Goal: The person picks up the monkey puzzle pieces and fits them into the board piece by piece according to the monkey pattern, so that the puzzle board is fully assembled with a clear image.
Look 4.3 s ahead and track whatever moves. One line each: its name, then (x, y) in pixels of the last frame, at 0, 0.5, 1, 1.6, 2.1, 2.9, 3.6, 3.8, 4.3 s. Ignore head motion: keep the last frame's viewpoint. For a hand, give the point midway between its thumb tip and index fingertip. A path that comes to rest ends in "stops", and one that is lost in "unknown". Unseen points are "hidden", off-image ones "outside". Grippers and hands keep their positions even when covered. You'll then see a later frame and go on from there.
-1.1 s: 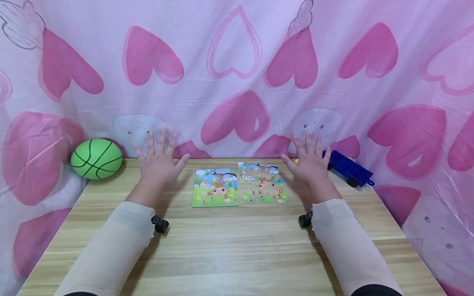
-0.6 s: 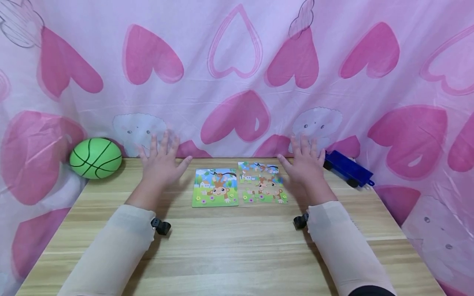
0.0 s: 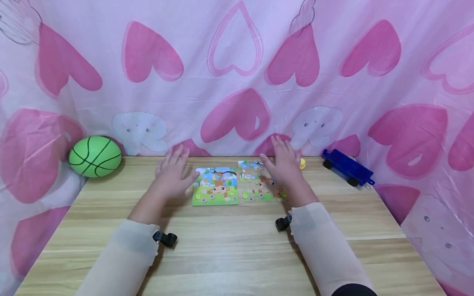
sky corner puzzle piece with cloud and leaves: (244, 164) (244, 164) (244, 164) (243, 164) (243, 162) (232, 160) (204, 166) (203, 170) (202, 172)
left hand: (194, 159) (198, 179) (197, 188) unknown
right hand: (267, 145) (246, 150) (245, 161) (244, 163) (241, 164) (229, 160) (202, 166) (203, 170) (203, 172)

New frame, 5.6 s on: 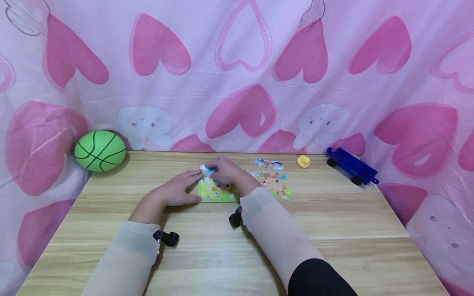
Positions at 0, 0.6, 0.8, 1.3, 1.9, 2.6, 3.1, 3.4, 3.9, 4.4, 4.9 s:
sky edge puzzle piece with branch: (262, 163) (262, 163) (262, 163) (262, 163) (262, 163) (260, 162) (253, 162) (241, 166) (224, 168) (220, 169) (219, 170)
right hand: (206, 171) (229, 159) (246, 154) (265, 157) (265, 163) (264, 163) (256, 160) (243, 163) (227, 166) (220, 169) (220, 170)

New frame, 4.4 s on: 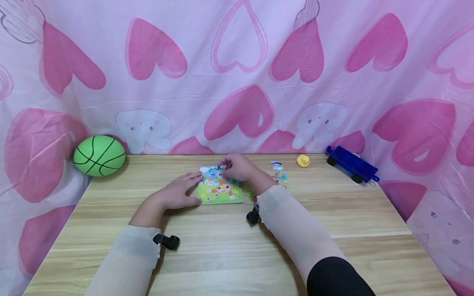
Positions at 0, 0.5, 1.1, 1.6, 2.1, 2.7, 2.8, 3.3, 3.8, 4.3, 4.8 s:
right hand: (220, 170) (219, 172) (219, 172) (217, 174) (217, 174) (217, 171) (219, 169) (250, 157) (278, 161) stops

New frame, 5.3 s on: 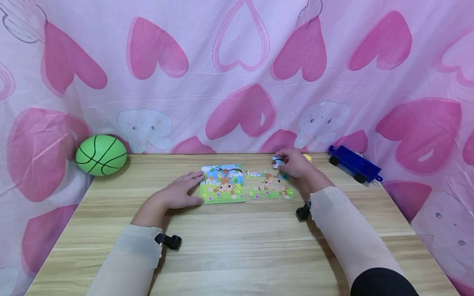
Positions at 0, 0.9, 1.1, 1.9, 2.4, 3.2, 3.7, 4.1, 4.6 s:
sky corner puzzle piece with curved branch: (278, 163) (246, 167) (239, 168) stops
right hand: (278, 162) (244, 165) (239, 166) (231, 171) (231, 172) (232, 169) (248, 166) (255, 169) (254, 173)

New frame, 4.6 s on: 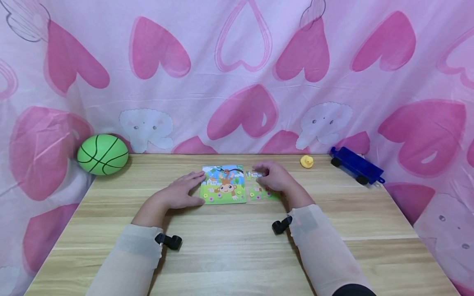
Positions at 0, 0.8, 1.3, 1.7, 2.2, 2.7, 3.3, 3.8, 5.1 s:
puzzle piece with white house: (254, 175) (254, 174) (251, 174) (233, 176) (213, 177) (210, 180) stops
right hand: (255, 174) (254, 174) (249, 171) (234, 172) (214, 172) (210, 176) (210, 185) stops

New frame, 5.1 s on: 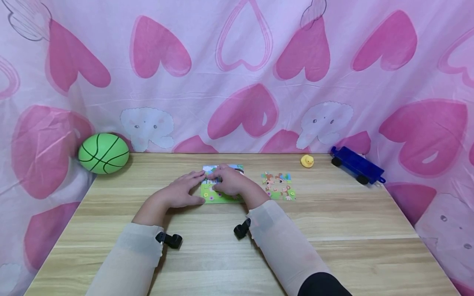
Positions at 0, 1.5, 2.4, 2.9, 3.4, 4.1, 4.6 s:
puzzle piece with monkey body: (270, 178) (270, 178) (270, 178) (270, 176) (270, 175) (246, 178) (229, 180)
right hand: (208, 183) (271, 170) (271, 177) (271, 176) (272, 169) (244, 170) (228, 171)

